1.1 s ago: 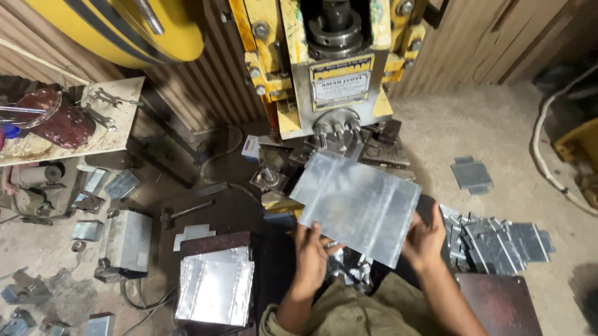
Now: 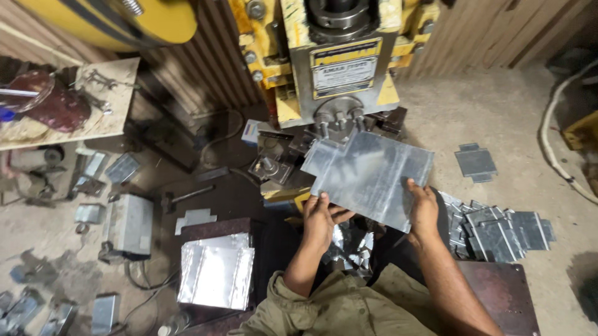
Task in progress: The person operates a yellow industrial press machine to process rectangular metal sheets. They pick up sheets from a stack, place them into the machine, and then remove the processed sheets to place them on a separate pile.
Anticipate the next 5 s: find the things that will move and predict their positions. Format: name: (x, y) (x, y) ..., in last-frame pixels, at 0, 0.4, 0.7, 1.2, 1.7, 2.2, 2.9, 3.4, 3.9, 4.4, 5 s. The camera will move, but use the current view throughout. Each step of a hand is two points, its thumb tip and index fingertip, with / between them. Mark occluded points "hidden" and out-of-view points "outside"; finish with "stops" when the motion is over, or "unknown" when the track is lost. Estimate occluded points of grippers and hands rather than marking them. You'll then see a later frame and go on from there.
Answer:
galvanized metal sheet: (370, 179) (369, 172) (369, 170) (353, 197) (346, 189) (348, 182) (356, 189) (364, 183) (366, 176) (359, 178) (494, 168)
left hand: (324, 192)/(332, 191) (323, 187)/(328, 189) (313, 184)/(324, 183) (296, 222)/(305, 214) (315, 227)/(319, 213) (311, 213)/(320, 202) (276, 198)/(301, 193) (329, 199)/(327, 186) (330, 190)/(333, 187) (327, 194)/(328, 183) (320, 241)/(325, 237)
right hand: (412, 181)/(407, 179) (412, 176)/(408, 173) (409, 176)/(406, 171) (428, 179)/(391, 178) (369, 198)/(369, 187) (369, 188)/(370, 177) (386, 189)/(384, 178) (426, 190)/(403, 183) (409, 184)/(404, 177) (403, 190)/(397, 184) (533, 210)/(522, 192)

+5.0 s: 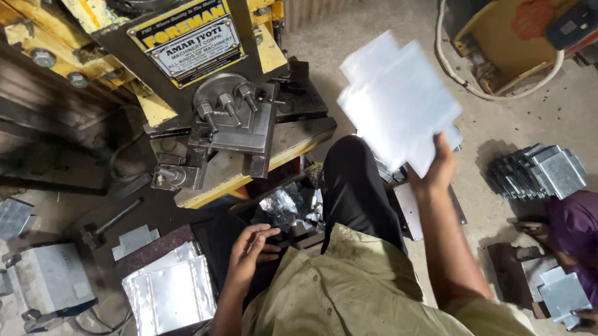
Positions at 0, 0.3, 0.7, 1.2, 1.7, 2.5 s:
galvanized metal sheet: (400, 105) (412, 60) (356, 130) stops
galvanized metal sheet: (171, 297) (171, 297) (171, 297) (167, 301) (165, 305) (279, 201)
left hand: (261, 235)/(267, 226) (232, 237)/(236, 229) (189, 299)/(176, 310) (195, 311)/(186, 331) (187, 306)/(189, 306) (223, 213)/(223, 201)
right hand: (440, 135)/(429, 120) (422, 107)/(416, 109) (356, 148)/(355, 142) (274, 229)/(269, 227) (276, 234)/(271, 234) (309, 216)/(307, 200)

